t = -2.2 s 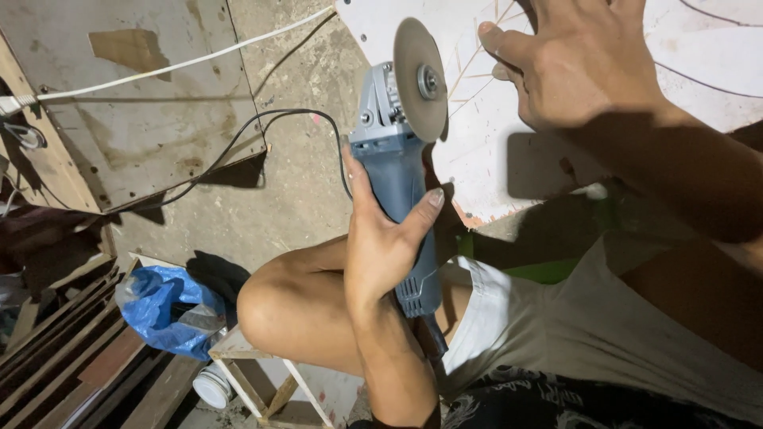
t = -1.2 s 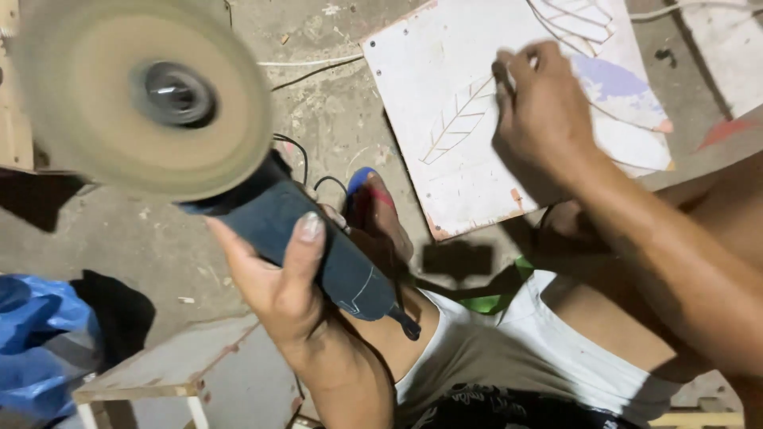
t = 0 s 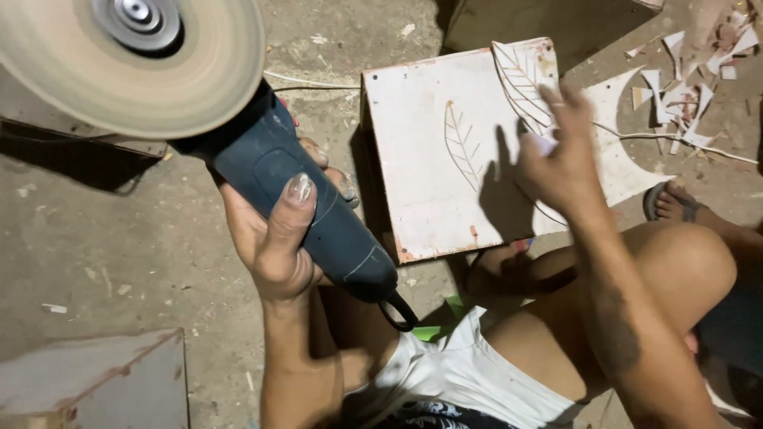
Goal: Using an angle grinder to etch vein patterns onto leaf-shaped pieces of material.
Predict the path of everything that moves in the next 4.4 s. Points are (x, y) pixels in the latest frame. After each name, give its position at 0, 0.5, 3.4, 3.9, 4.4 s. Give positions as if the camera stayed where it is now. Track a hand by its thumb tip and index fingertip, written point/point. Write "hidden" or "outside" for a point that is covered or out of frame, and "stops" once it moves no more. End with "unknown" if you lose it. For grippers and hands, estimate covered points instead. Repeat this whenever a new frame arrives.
blue-grey angle grinder: (265, 161) (291, 163) hidden hidden hidden
left hand: (304, 192)/(264, 122) (331, 186)/(266, 108) unknown
right hand: (528, 139)/(539, 87) (469, 188)/(472, 149) unknown

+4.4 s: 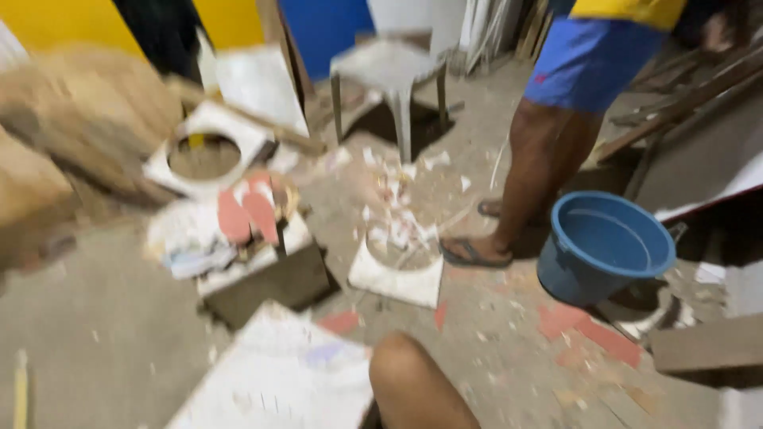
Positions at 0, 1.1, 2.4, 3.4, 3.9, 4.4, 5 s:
white leaf cutout with etched veins: (256, 403) (274, 393) (264, 345) stops
white leaf cutout with a purple-patched side: (328, 354) (328, 354) (349, 335) (302, 397) (302, 397) (303, 415) outside
left hand: (207, 426)/(182, 379) outside outside outside outside outside outside
right hand: outside (290, 411)/(290, 375) (369, 346)/(366, 312) (335, 339)/(320, 339) (325, 375)/(324, 351) outside/(309, 383) outside

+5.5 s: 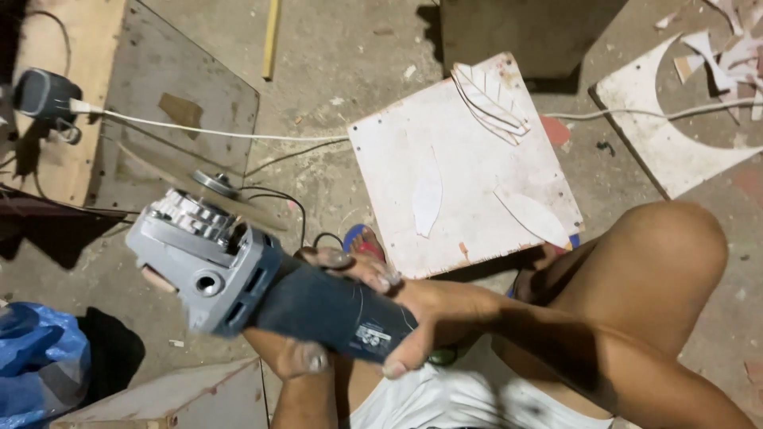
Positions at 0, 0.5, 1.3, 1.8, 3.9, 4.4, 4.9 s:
blue-grey angle grinder: (292, 298) (342, 253) (328, 234) (327, 235) (344, 268) (369, 262) (357, 290)
left hand: (377, 291)/(358, 230) (384, 275)/(372, 257) (380, 242)/(350, 231) (370, 235)/(309, 212) (366, 289)/(348, 236) (385, 281)/(351, 218) (377, 308)/(338, 246)
right hand: (407, 368)/(354, 322) (387, 331)/(371, 303) (365, 307)/(388, 257) (364, 310)/(386, 268) unknown

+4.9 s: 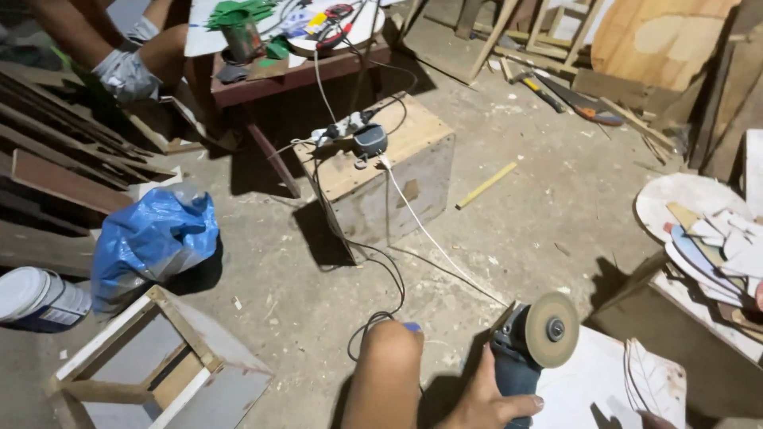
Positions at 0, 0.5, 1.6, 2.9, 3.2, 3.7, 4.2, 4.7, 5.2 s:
blue-grey angle grinder: (517, 375) (517, 371) (540, 359) (534, 350) (533, 360) (552, 363) (560, 361) stops
plain white leaf cutout: hidden (625, 394) (649, 411) (648, 396) (622, 402) (624, 408) (631, 417) stops
left hand: (533, 402)/(520, 334) (533, 399)/(521, 332) (557, 384)/(547, 337) (550, 375)/(537, 320) (551, 385)/(525, 318) (571, 388)/(544, 326) (576, 389)/(553, 327) (573, 390)/(557, 331) (574, 389)/(563, 333)
right hand: outside/(686, 401) (640, 426)/(652, 411) outside (635, 408)/(646, 408) (618, 414)/(624, 411) (615, 418)/(613, 416) (621, 425)/(617, 423) (618, 428)/(617, 423) (614, 426)/(616, 420)

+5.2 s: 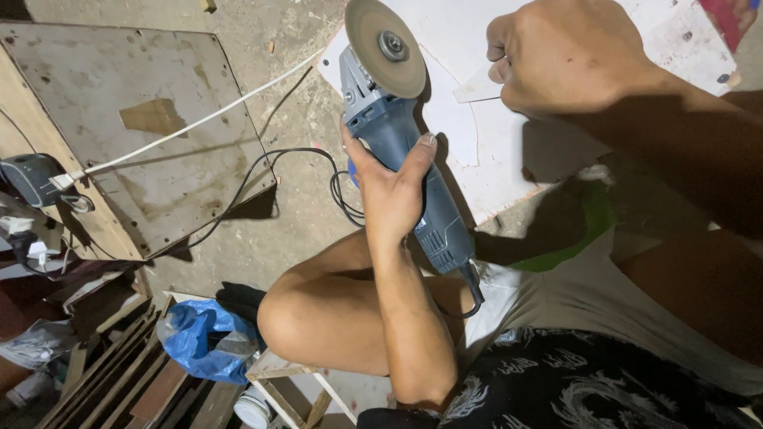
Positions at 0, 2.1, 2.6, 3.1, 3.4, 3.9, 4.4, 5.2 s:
blue-grey angle grinder: (393, 137) (426, 176) (433, 196) (335, 211) (335, 210) (352, 191) (353, 175) (376, 165)
white leaf cutout with a purple-patched side: (453, 113) (453, 113) (453, 113) (453, 113) (453, 113) (453, 113) (431, 75) (418, 80)
plain white leaf cutout: (482, 87) hidden hidden hidden (440, 105) (445, 123) (461, 156) (461, 156)
left hand: (426, 146)/(360, 110) (471, 169)/(386, 135) (477, 198)/(391, 147) (377, 203)/(286, 179) (365, 206)/(297, 180) (386, 177)/(299, 161) (389, 158)/(302, 145) (406, 166)/(333, 135)

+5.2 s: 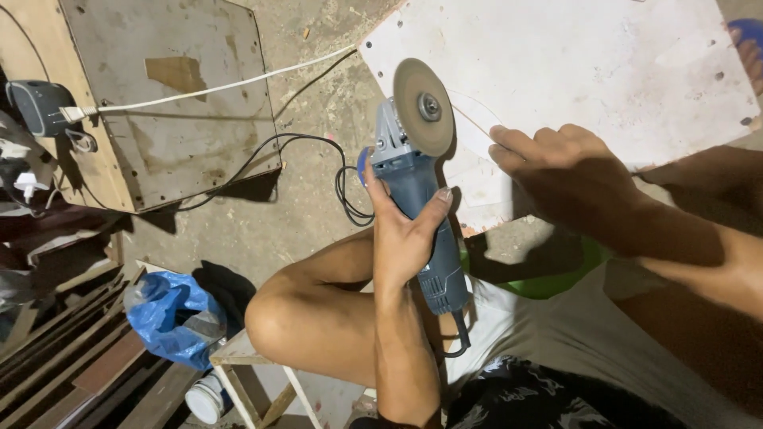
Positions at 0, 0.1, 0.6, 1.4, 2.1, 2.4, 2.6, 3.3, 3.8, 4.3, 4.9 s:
blue-grey angle grinder: (411, 188) (403, 186) (413, 183) (419, 176) (421, 172) (423, 179) (427, 189) (417, 189) (424, 188) stops
white leaf cutout with a purple-patched side: (482, 124) (477, 121) (485, 122) (492, 125) (498, 125) (501, 123) (501, 121) (497, 128) stops
left hand: (442, 197)/(375, 148) (435, 194)/(368, 150) (448, 196)/(379, 146) (451, 189)/(385, 139) (455, 190)/(388, 139) (456, 195)/(389, 142) (457, 204)/(394, 148) (448, 204)/(383, 148) (456, 203)/(388, 144) stops

